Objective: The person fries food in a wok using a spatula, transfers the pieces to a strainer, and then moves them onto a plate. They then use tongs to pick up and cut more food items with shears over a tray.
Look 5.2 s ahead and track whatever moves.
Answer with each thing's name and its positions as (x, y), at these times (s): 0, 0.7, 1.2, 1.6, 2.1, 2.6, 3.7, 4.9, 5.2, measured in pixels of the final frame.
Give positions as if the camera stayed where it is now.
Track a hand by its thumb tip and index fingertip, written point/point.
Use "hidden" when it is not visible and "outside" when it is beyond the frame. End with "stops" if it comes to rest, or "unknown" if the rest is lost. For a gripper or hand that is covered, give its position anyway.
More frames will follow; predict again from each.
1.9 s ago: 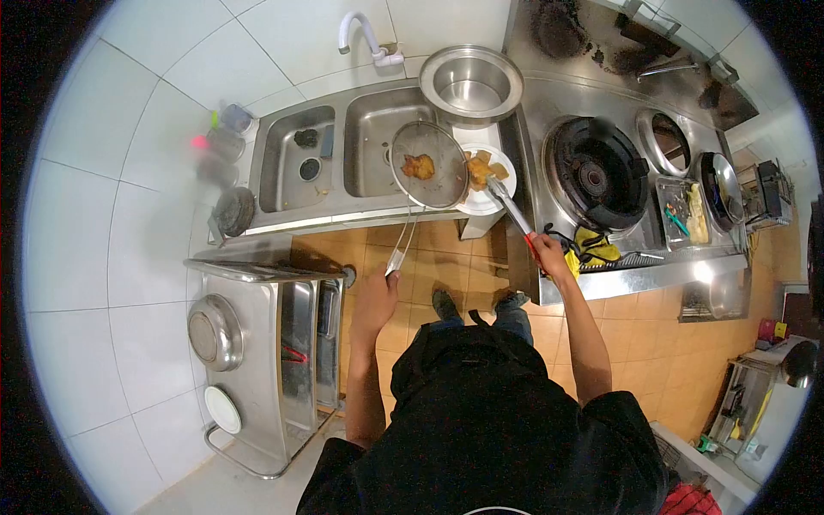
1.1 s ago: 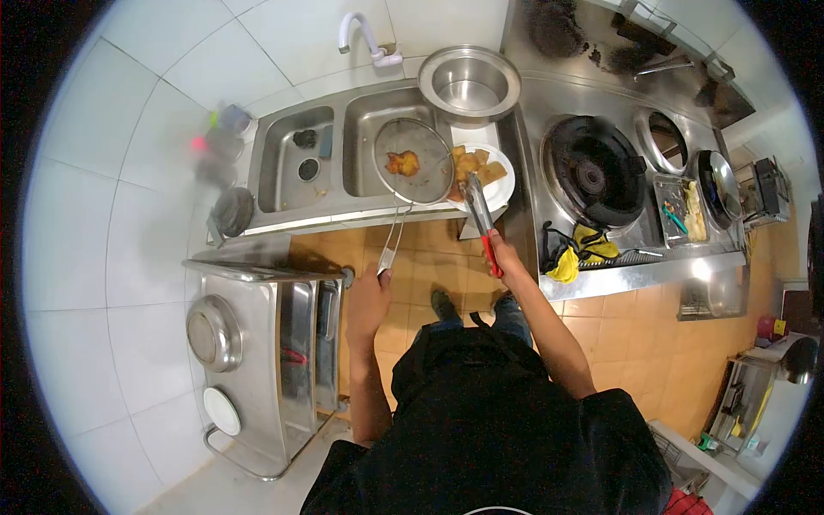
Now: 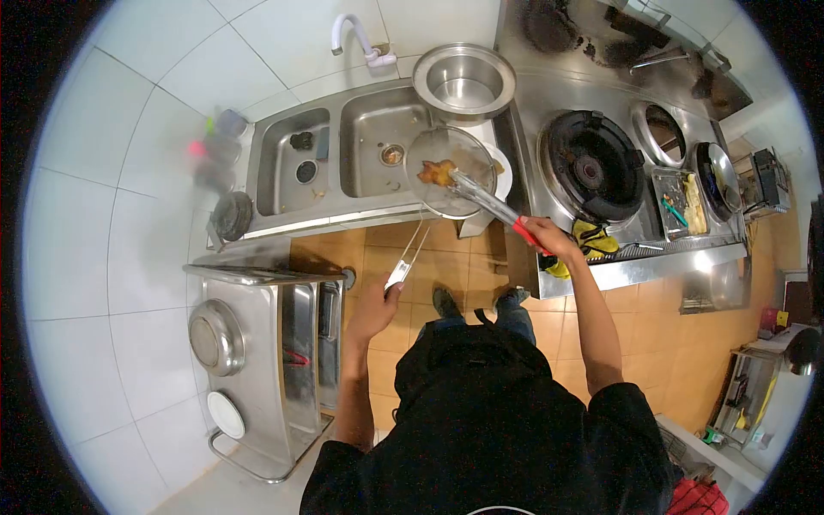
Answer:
wire mesh strainer: (451, 173) (445, 177) (421, 148) (419, 147) (415, 145) (417, 154) (672, 194) (639, 192) (639, 193)
red-handled metal tongs: (498, 209) (488, 205) (500, 202) (511, 210) (505, 230) (508, 248) (708, 271) (719, 229) (719, 231)
golden fried food piece: (436, 173) (434, 164) (457, 162) (481, 168) (488, 188) (487, 189) (487, 189) hidden hidden
left hand: (400, 283)/(397, 280) (393, 287)/(389, 282) (393, 258)/(386, 259) (394, 252)/(386, 254) (391, 255)/(383, 258) (394, 264)/(387, 270) (671, 279)/(665, 280) stops
right hand: (522, 215)/(524, 234) (509, 217)/(512, 232) (518, 218)/(519, 230) (523, 225)/(524, 235) (515, 249)/(519, 260) (526, 263)/(516, 284) (709, 293)/(699, 295) (730, 242)/(720, 246) (729, 246)/(721, 249)

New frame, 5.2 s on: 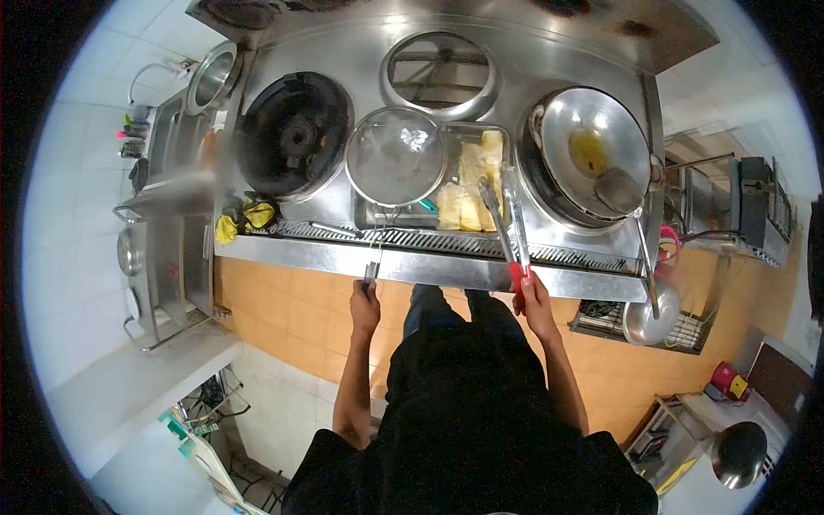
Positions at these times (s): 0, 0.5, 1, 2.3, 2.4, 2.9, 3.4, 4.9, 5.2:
wire mesh strainer: (397, 157) (380, 164) (382, 162) (398, 155) stops
red-handled metal tongs: (510, 237) (504, 233) (504, 234) (519, 234) (519, 234) (523, 247) (516, 258) (498, 223) (496, 213)
left hand: (372, 280)/(366, 281) (384, 292)/(378, 293) (390, 296)/(385, 296) (437, 203)/(437, 197) (455, 176)/(457, 170) (479, 187)/(477, 160) (478, 180)/(484, 161) (473, 171)/(474, 166) (472, 169)/(471, 164)
right hand: (526, 273)/(513, 272) (517, 273)/(508, 275) (518, 276)/(508, 279) (533, 271)/(520, 277) (534, 269)/(521, 278) (532, 288)/(514, 285) (526, 295)/(510, 295) (507, 256)/(493, 260) (505, 245)/(492, 252)

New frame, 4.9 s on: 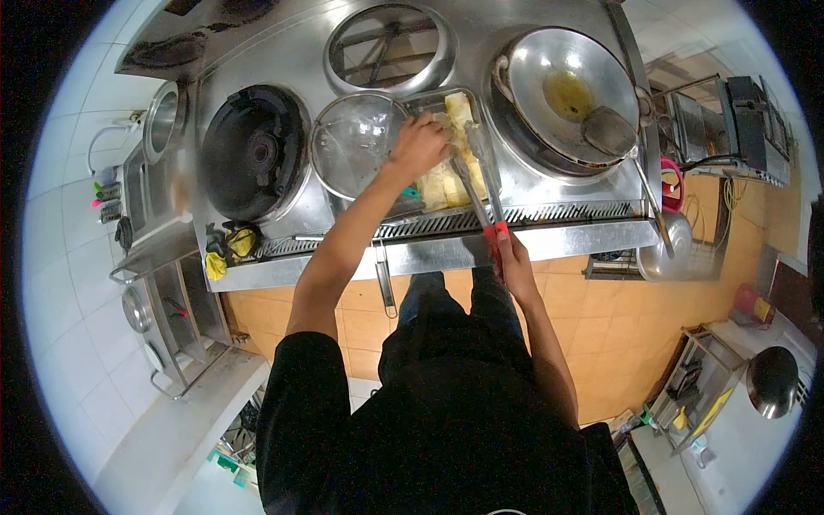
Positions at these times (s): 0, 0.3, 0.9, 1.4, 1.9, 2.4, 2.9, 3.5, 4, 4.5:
red-handled metal tongs: (484, 194) (479, 184) (477, 179) (478, 183) (474, 177) (472, 170) (480, 173) (482, 172) (470, 171) (471, 173)
left hand: (445, 143)/(444, 137) (443, 142)/(441, 136) (444, 136)/(441, 131) (420, 117)/(428, 108) (423, 111)/(432, 106) (428, 114)/(431, 109) (422, 114)/(428, 113) (427, 108)/(431, 110) (424, 107)/(426, 111) (428, 118)/(433, 117)
right hand: (501, 229)/(487, 235) (496, 217)/(484, 226) (495, 210)/(485, 217) (492, 214)/(478, 223) (490, 205)/(476, 219) (490, 200)/(477, 210) (497, 197)/(480, 203) (503, 199)/(486, 199) (497, 195)/(478, 206) (492, 200)/(479, 216)

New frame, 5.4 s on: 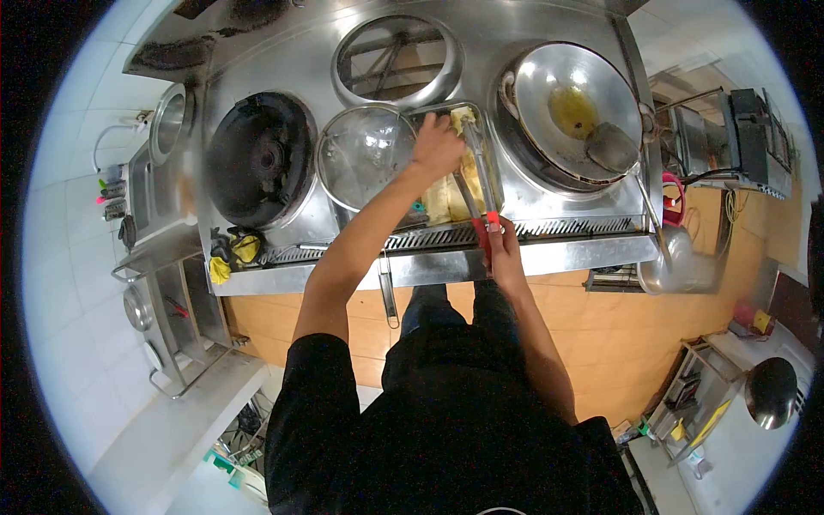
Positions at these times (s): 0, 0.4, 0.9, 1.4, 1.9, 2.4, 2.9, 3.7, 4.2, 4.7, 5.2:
red-handled metal tongs: (476, 188) (480, 180) (479, 182) (478, 179) (473, 174) (471, 175) (481, 183) (484, 188) (489, 199) (493, 211) (493, 214)
left hand: (455, 155)/(450, 145) (446, 153)/(445, 146) (439, 140)/(440, 129) (440, 134)/(440, 128) (434, 138)/(438, 130) (432, 141)/(438, 131) (427, 139)/(440, 122) (425, 132)/(432, 124) (427, 134)/(438, 128) (429, 152)/(445, 143) (430, 160)/(443, 145)
right hand: (493, 219)/(489, 215) (495, 211)/(497, 207) (495, 214)/(500, 208) (490, 213)/(494, 207) (487, 207)/(491, 197) (487, 210)/(492, 197) (496, 211)/(497, 198) (502, 212)/(501, 203) (512, 227)/(510, 215) (514, 243)/(517, 230) (510, 248)/(512, 236)

